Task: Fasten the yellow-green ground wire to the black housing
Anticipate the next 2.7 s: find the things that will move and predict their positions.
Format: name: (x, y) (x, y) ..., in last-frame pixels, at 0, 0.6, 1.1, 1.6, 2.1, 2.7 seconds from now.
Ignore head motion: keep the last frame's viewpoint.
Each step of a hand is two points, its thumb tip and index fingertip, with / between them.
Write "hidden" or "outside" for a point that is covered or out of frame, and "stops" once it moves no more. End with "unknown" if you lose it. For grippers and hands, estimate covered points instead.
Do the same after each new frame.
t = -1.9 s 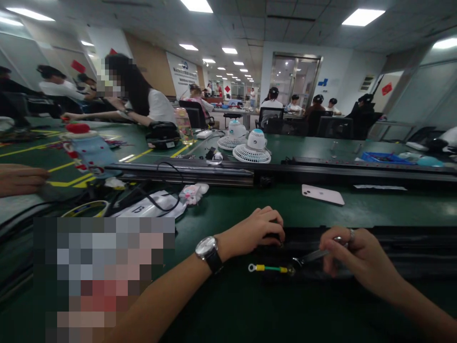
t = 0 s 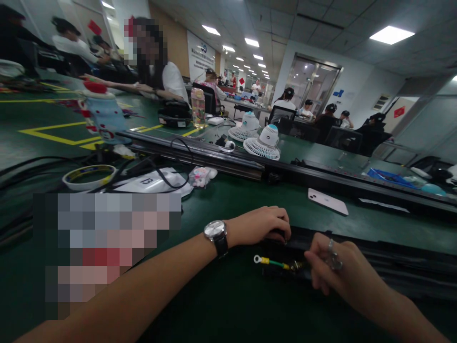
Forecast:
silver metal wrench: (323, 261) (326, 265) (313, 258) (312, 251) (321, 253) (325, 251)
right hand: (303, 256)/(311, 268) (307, 259)/(302, 263) (296, 256)/(298, 265) (297, 249)/(302, 263) (308, 248)/(308, 263) (317, 244)/(315, 256)

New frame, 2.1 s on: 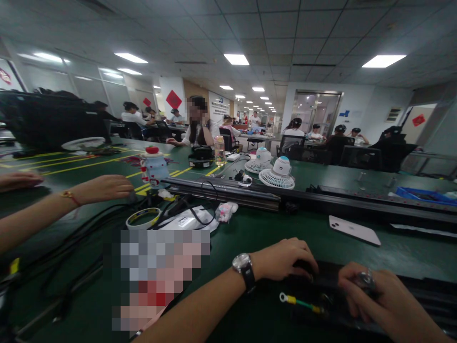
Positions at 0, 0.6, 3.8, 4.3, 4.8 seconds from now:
left hand: (311, 279)/(320, 277) (312, 268)/(322, 273) unknown
right hand: (339, 282)/(343, 300) (347, 277)/(348, 291) unknown

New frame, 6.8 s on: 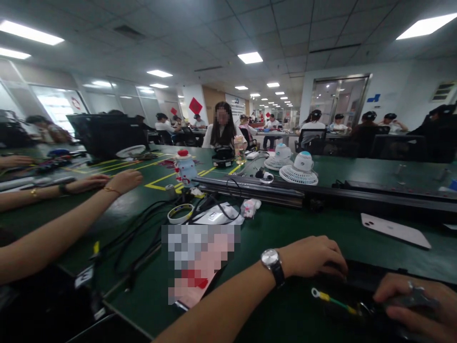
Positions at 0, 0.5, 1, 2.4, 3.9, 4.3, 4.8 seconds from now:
silver metal wrench: (402, 292) (395, 289) (393, 285) (386, 276) (402, 291) stops
left hand: (346, 280)/(349, 278) (347, 280)/(348, 279) (344, 278)/(348, 275) (347, 272)/(349, 271) (254, 235)/(266, 224) (340, 253)/(349, 258) (347, 268)/(353, 267)

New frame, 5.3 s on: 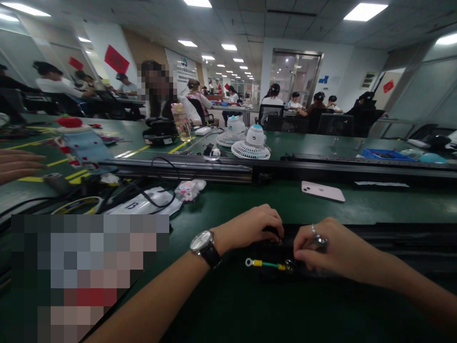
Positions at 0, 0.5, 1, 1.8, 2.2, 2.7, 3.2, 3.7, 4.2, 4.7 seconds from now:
silver metal wrench: (313, 248) (319, 250) (319, 251) (307, 242) (293, 242) (298, 242) (298, 240) (296, 239) (294, 240) (292, 245)
right hand: (295, 258)/(299, 264) (300, 259)/(304, 267) (300, 262)/(304, 268) (298, 255)/(295, 259) (294, 259)/(286, 261) (300, 259)/(289, 264) (299, 255)/(287, 260) (293, 254)/(290, 257) (288, 252)/(287, 257) (287, 258)/(286, 265)

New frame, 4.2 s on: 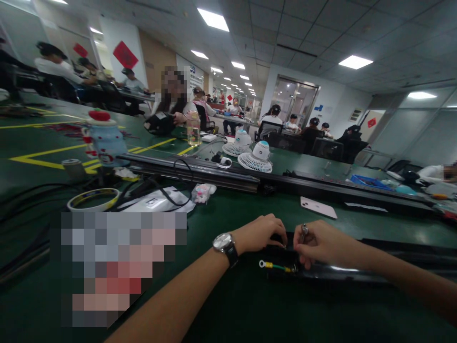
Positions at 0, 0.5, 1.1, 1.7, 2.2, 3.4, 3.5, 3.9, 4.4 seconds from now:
right hand: (298, 250)/(296, 254) (296, 256)/(294, 263) (293, 256)/(294, 261) (297, 259)/(293, 262) (305, 256)/(297, 260) (295, 251)/(293, 257) (295, 251)/(296, 259) (296, 253)/(295, 260) (298, 256)/(295, 259)

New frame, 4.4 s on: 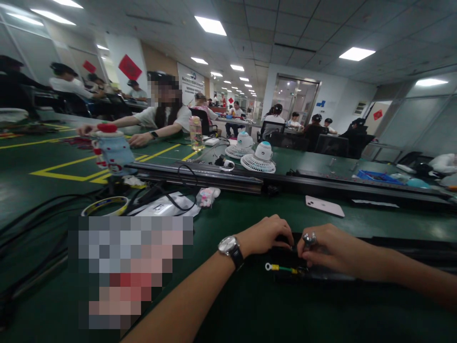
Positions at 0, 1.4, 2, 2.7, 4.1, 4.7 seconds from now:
silver metal wrench: (308, 245) (307, 252) (309, 254) (310, 251) (316, 252) (320, 251)
right hand: (305, 256)/(301, 260) (301, 264)/(302, 276) (298, 263)/(305, 277) (294, 255)/(303, 270) (318, 262)/(304, 264) (321, 260)/(308, 263)

